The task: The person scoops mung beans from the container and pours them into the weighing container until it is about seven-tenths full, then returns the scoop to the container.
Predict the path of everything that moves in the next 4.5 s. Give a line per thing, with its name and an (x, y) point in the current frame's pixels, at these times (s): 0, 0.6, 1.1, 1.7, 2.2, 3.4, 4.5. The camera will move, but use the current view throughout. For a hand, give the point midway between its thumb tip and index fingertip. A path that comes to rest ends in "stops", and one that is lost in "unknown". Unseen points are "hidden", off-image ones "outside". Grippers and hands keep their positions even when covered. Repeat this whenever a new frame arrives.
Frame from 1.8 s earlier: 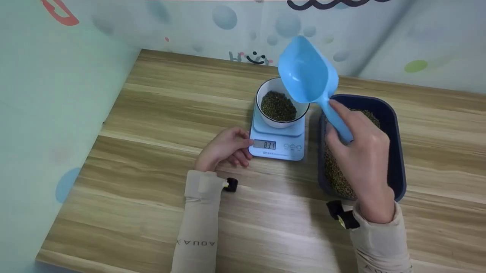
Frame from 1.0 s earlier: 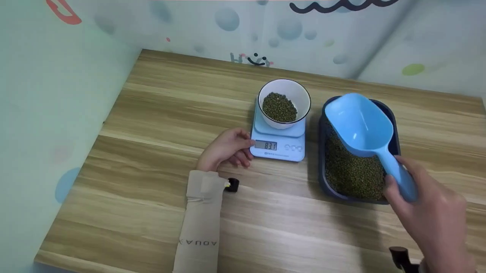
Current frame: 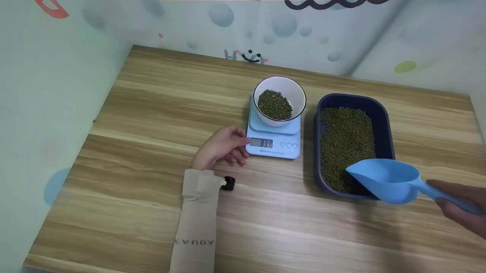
light blue plastic scoop: (393, 184) (374, 166) (366, 156) (355, 149) (350, 143) (347, 134) (346, 130)
right hand: (432, 180) (400, 167) (387, 162) (374, 154) (366, 151) (361, 149) (356, 158)

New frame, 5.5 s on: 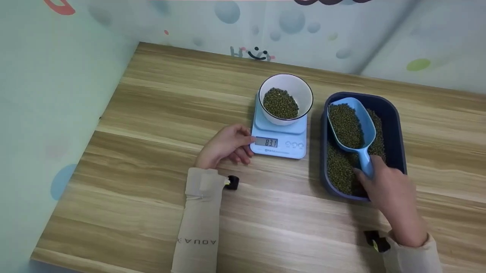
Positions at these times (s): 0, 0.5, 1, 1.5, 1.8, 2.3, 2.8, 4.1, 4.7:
light blue plastic scoop: (355, 130) (355, 131) (356, 129) (360, 126) (360, 126) (364, 124) (366, 123) (357, 127) (355, 128)

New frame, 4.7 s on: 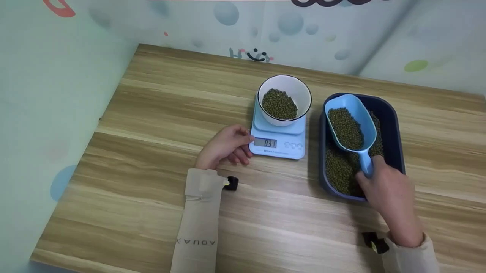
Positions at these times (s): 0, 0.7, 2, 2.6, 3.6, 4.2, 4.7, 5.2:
light blue plastic scoop: (353, 130) (353, 130) (353, 130) (353, 129) (353, 129) (359, 128) (365, 127) (367, 125)

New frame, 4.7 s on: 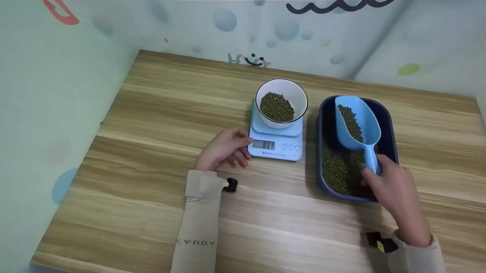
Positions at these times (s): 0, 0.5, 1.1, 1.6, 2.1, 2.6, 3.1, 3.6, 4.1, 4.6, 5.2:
light blue plastic scoop: (360, 128) (362, 127) (364, 104) (354, 86) (338, 77) (320, 89) (314, 97) (316, 98) stops
right hand: (363, 160) (365, 158) (372, 135) (361, 116) (350, 107) (336, 117) (325, 123) (324, 122) (324, 125) (324, 125) (320, 124)

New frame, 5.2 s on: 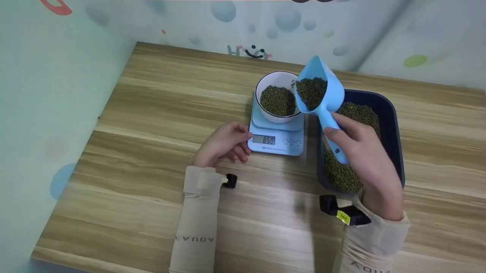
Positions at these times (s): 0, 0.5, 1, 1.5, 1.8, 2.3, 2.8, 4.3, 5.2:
light blue plastic scoop: (320, 93) (319, 93) (317, 92) (316, 92) (315, 92) (315, 93) (314, 93) (307, 93) (305, 93)
right hand: (322, 118) (321, 118) (319, 115) (318, 115) (316, 115) (316, 116) (315, 115) (308, 116) (306, 117)

